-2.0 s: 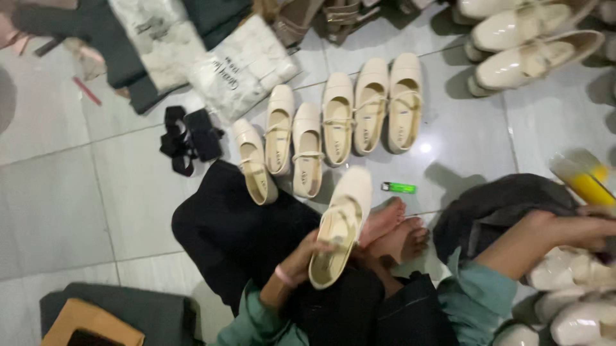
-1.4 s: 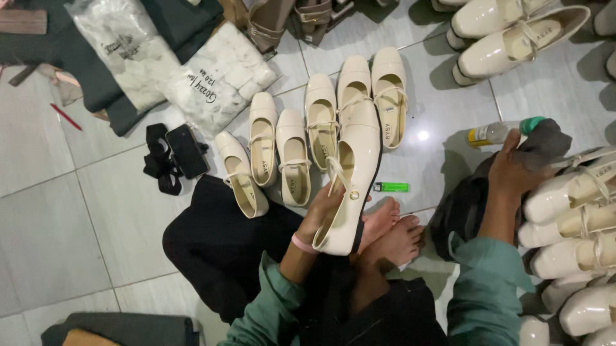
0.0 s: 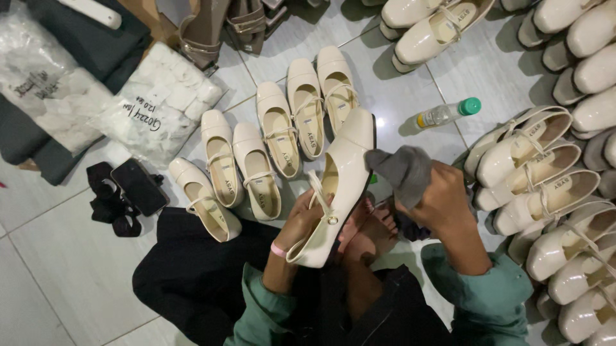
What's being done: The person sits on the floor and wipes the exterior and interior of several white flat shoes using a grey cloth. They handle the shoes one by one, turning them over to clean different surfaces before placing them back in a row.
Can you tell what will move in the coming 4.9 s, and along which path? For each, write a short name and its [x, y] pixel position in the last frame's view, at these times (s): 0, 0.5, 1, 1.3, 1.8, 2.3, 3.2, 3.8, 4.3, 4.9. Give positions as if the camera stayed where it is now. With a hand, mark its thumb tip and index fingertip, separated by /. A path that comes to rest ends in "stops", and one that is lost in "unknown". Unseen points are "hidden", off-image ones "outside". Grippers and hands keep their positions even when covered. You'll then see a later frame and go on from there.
cream flat shoe with strap: [337, 187] [336, 185] [341, 189] [343, 192] [341, 199] [348, 216] [369, 205] [357, 196] [358, 201] [338, 206]
grey cloth: [404, 175] [404, 190] [410, 186] [410, 185] [415, 189] [424, 197] [431, 194] [421, 200] [422, 199] [432, 193]
left hand: [330, 201]/[340, 192] [326, 201]/[334, 191] [328, 200]/[334, 198] [324, 203]/[329, 179] [324, 208]/[324, 177] [354, 239]/[340, 178] [365, 241]/[352, 184] [354, 233]/[346, 180] [355, 233]/[345, 184] [337, 230]/[324, 183]
right hand: [395, 184]/[403, 177] [393, 208]/[403, 204] [395, 205]/[405, 196] [388, 203]/[399, 192] [392, 201]/[400, 189] [375, 211]/[380, 191] [399, 194]/[405, 180] [386, 216]/[393, 207] [386, 206]/[406, 185] [386, 198]/[397, 182]

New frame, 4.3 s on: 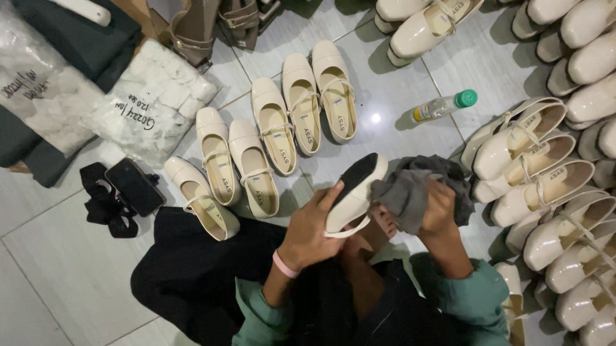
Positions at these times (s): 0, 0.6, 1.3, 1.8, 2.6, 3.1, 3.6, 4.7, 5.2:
cream flat shoe with strap: [355, 195] [335, 201] [343, 201] [344, 202] [347, 210] [345, 212] [346, 209] [314, 161] [325, 162]
grey cloth: [420, 190] [430, 184] [420, 189] [422, 189] [430, 192] [433, 190] [427, 189] [430, 166] [426, 176]
clear plastic bottle with green cap: [443, 107] [443, 107] [443, 107] [443, 107] [443, 107] [443, 107] [443, 107] [452, 102] [461, 121]
left hand: [354, 228]/[341, 178] [335, 225]/[321, 178] [336, 227]/[335, 173] [343, 227]/[339, 175] [342, 231]/[337, 190] [340, 232]/[335, 190] [343, 230]/[339, 183] [285, 176]/[284, 137] [289, 189]/[294, 140]
right hand: [384, 199]/[403, 178] [383, 191]/[394, 175] [378, 196]/[387, 190] [379, 197]/[392, 191] [382, 210]/[403, 187] [368, 212]/[391, 192] [380, 193]/[397, 180] [456, 101]/[490, 98] [500, 115]/[488, 121]

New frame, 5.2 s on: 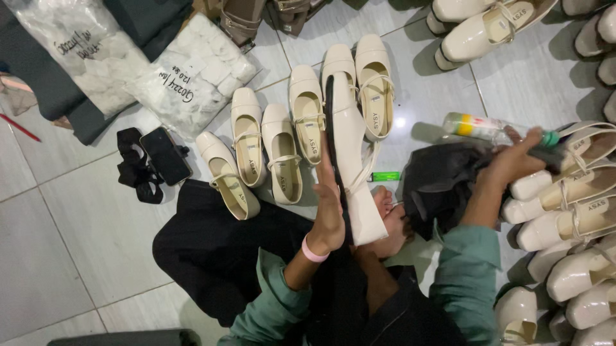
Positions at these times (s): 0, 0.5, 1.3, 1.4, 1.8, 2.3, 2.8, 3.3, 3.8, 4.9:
cream flat shoe with strap: [354, 161] [358, 164] [360, 165] [361, 166] [367, 168] [335, 160] [332, 172] [345, 167] [336, 160] [337, 142]
grey cloth: [448, 183] [441, 179] [432, 188] [429, 189] [423, 189] [426, 205] [428, 209] [434, 207] [433, 206] [427, 199]
clear plastic bottle with green cap: [496, 131] [507, 125] [463, 116] stops
left hand: [316, 186]/[324, 135] [331, 185]/[325, 138] [322, 154]/[345, 133] [323, 155]/[345, 135] [337, 156]/[351, 137] [331, 154]/[336, 140] [309, 163]/[342, 150] [323, 165]/[367, 150] [304, 164]/[350, 146] [366, 219]/[309, 140]
right hand: [539, 128]/[523, 133] [538, 136]/[516, 138] [385, 212]/[394, 191] [380, 216]/[394, 202] [385, 222]/[397, 207] [381, 233]/[392, 231] [358, 238]/[379, 205] [362, 214]/[380, 194] [371, 217]/[376, 196] [375, 228]/[383, 209]

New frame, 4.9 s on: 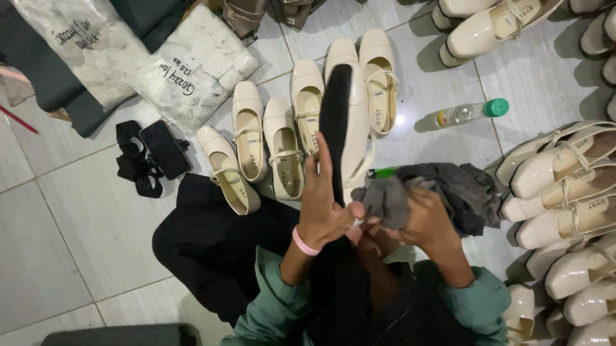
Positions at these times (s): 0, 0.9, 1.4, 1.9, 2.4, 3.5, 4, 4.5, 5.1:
cream flat shoe with strap: [346, 135] [352, 159] [349, 152] [342, 175] [344, 170] [327, 167] [319, 162] [306, 157] [335, 152]
grey cloth: [431, 195] [435, 205] [434, 208] [429, 202] [436, 199] [437, 200] [445, 199] [432, 201] [433, 202]
left hand: [373, 211]/[318, 133] [345, 198]/[339, 145] [336, 164]/[339, 141] [326, 154]/[361, 156] [325, 158]/[348, 151] [313, 158]/[334, 147] [306, 157]/[320, 143] [309, 167]/[311, 153] [337, 188]/[335, 159]
right hand: [379, 223]/[388, 204] [370, 251]/[376, 225] [373, 256]/[382, 227] [360, 217]/[370, 201] [373, 214]/[380, 195] [363, 214]/[379, 198] [384, 207]/[416, 185] [361, 226]/[377, 211] [361, 232]/[382, 204]

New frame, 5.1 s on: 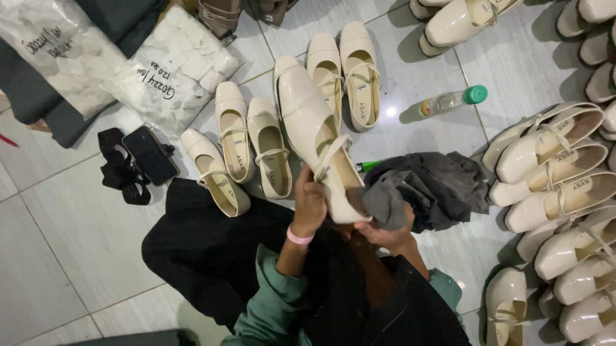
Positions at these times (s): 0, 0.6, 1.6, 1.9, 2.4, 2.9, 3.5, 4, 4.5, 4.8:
cream flat shoe with strap: [321, 146] [334, 162] [349, 195] [347, 190] [362, 179] [358, 175] [355, 173] stops
grey cloth: [424, 190] [425, 194] [432, 174] [432, 175] [434, 180] [430, 177] stops
clear plastic bottle with green cap: [452, 101] [452, 101] [468, 109] [501, 132] [502, 116] [451, 115] stops
left hand: [325, 182]/[323, 153] [293, 167]/[348, 160] [346, 217]/[360, 172] [349, 208]/[355, 165] [359, 194]/[353, 162] [352, 187]/[344, 157] [352, 190]/[340, 159] stops
right hand: [353, 225]/[372, 196] [374, 210]/[379, 199] [495, 98]/[489, 115] [507, 123]/[486, 123] [535, 129]/[509, 128] [461, 112]/[476, 109] [387, 199]/[386, 196] [381, 189]/[374, 185] [371, 185]/[366, 172] [375, 183]/[374, 179]

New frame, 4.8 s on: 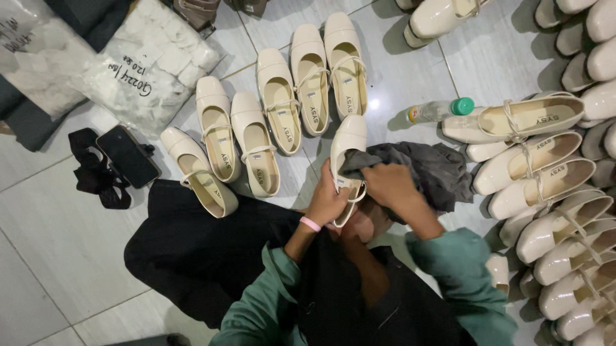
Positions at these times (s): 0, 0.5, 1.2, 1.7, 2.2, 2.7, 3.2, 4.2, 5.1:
cream flat shoe with strap: [347, 168] [346, 170] [347, 170] [349, 171] [352, 173] [350, 171] [349, 173] [345, 188] [344, 195]
grey cloth: [420, 171] [421, 176] [421, 173] [420, 176] [422, 178] [423, 173] [427, 175] [427, 185] [429, 193]
left hand: [345, 187]/[330, 155] [341, 187]/[334, 155] [341, 186]/[331, 156] [343, 187]/[336, 158] [341, 189]/[336, 159] [341, 186]/[338, 158] [342, 186]/[341, 159] [345, 203]/[335, 174] [336, 200]/[338, 185]
right hand: [369, 179]/[367, 174] [364, 175]/[365, 173] [372, 184]/[369, 180] [379, 200]/[369, 192] [372, 192]/[371, 188] [376, 182]/[372, 179] [389, 191]/[383, 181] [354, 187]/[361, 192] [370, 193]/[375, 200]

